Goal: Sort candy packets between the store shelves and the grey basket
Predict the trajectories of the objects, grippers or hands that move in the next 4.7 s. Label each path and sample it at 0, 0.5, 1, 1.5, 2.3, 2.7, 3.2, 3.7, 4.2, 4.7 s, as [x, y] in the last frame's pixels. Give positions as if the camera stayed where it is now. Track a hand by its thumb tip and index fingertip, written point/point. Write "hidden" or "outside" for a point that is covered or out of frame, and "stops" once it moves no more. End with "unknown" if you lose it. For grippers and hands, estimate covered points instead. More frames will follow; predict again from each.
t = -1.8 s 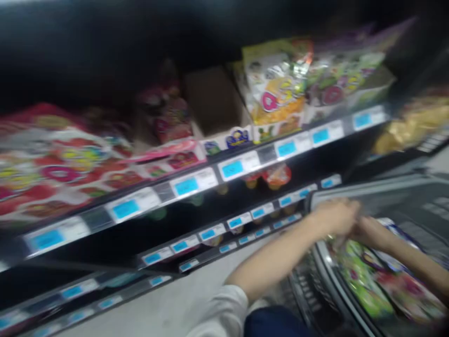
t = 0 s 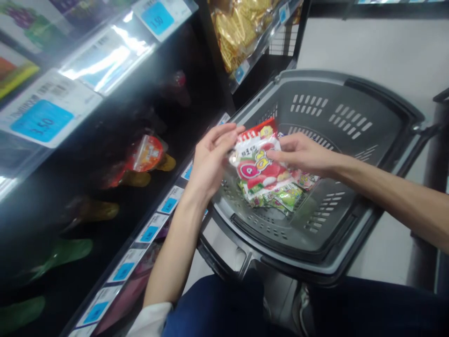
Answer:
red and white QQ candy packet: [257, 157] [275, 138] [277, 142] [277, 144] [275, 147] stops
left hand: [243, 134]/[238, 129] [254, 167]/[250, 140] [254, 173]/[252, 146] [254, 173]/[253, 147] [253, 174]/[254, 153] stops
right hand: [267, 155]/[260, 159] [279, 121]/[274, 121] [283, 114]/[275, 116] [283, 118]/[276, 118] [280, 124]/[275, 118] [281, 125]/[275, 117] [279, 127]/[275, 118] [279, 127]/[275, 122] [278, 129]/[275, 130] [278, 128]/[276, 131]

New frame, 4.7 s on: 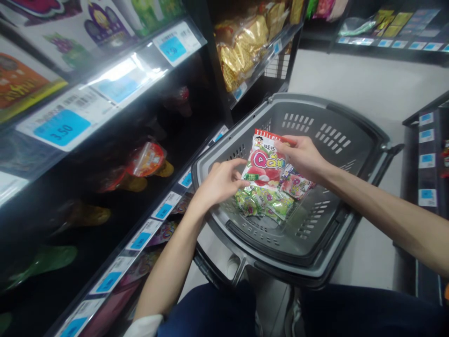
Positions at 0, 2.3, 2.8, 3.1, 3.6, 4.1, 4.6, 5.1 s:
red and white QQ candy packet: [267, 160] hidden hidden [263, 141] [278, 159] [269, 158] [268, 160] [255, 177]
left hand: [249, 183]/[249, 165] [257, 177]/[262, 171] [255, 174]/[261, 165] [262, 173]/[265, 154] [262, 181]/[266, 160] [254, 177]/[256, 165] [261, 182]/[263, 181] [304, 219]/[301, 198]

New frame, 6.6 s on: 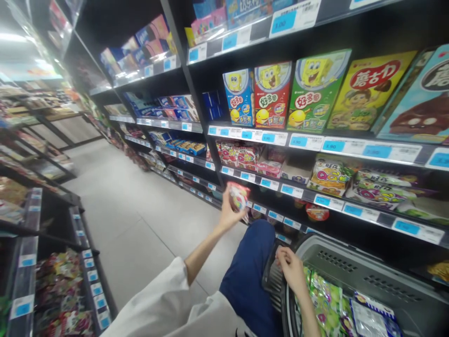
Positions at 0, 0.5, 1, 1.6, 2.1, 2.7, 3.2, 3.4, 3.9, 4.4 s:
red and white QQ candy packet: [244, 178] [225, 150] [228, 150] [227, 151] [226, 151] [225, 151] [226, 150] [225, 151] [228, 149] [223, 151]

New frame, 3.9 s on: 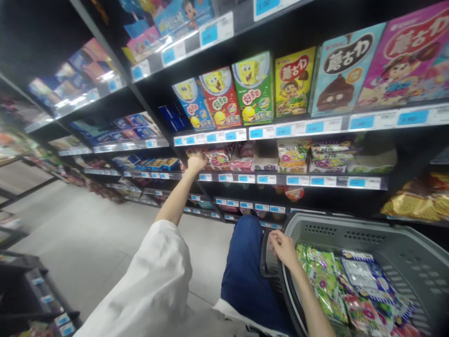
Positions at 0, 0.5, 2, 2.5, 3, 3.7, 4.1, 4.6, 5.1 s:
pink peach QQ candy packet: [365, 315] [365, 315] hidden hidden [332, 270] [321, 253] [323, 256] [331, 247] [332, 242]
left hand: [204, 158]/[199, 160] [218, 172]/[214, 178] [306, 251]/[310, 253] [304, 256]/[312, 258] [303, 250]/[319, 250] [317, 256]/[316, 247] [333, 267]/[321, 262] [331, 264]/[335, 256] [327, 256]/[327, 246]

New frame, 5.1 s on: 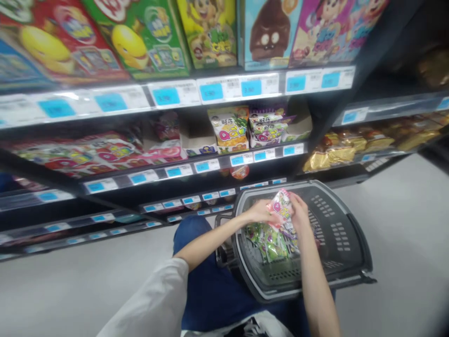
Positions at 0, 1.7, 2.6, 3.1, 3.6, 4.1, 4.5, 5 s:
pink peach QQ candy packet: [280, 209] [264, 205] [274, 202] [273, 202] [274, 200] [274, 200] [274, 199] [280, 206]
pink QQ candy packet: [163, 150] hidden [168, 141] stops
right hand: [289, 196]/[289, 194] [269, 200]/[266, 200] [283, 193]/[282, 194] [282, 195]/[287, 195] [288, 193]/[288, 194] [287, 194]/[288, 194] [290, 193]/[287, 193] [301, 190]/[297, 194]

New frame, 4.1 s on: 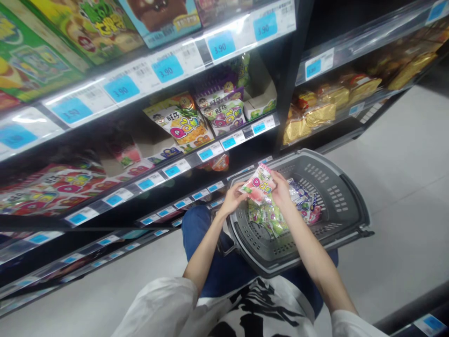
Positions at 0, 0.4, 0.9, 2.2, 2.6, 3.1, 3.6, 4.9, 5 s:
pink peach QQ candy packet: [259, 183] [259, 182] [265, 188] [251, 202] [251, 195] [173, 189] [119, 154] [131, 156] [131, 157]
left hand: [249, 195]/[247, 185] [249, 191]/[246, 180] [255, 195]/[255, 197] [250, 217]/[241, 200] [259, 210]/[248, 186] [186, 188]/[138, 181] [133, 154]/[79, 141] [133, 159]/[142, 160] [135, 162]/[144, 161]
right hand: [270, 173]/[273, 172] [272, 171]/[272, 172] [281, 166]/[281, 171] [254, 188]/[255, 185] [250, 192]/[253, 190] [249, 194]/[247, 192] [251, 196]/[250, 198] [253, 198]/[253, 200] [253, 198]/[254, 200]

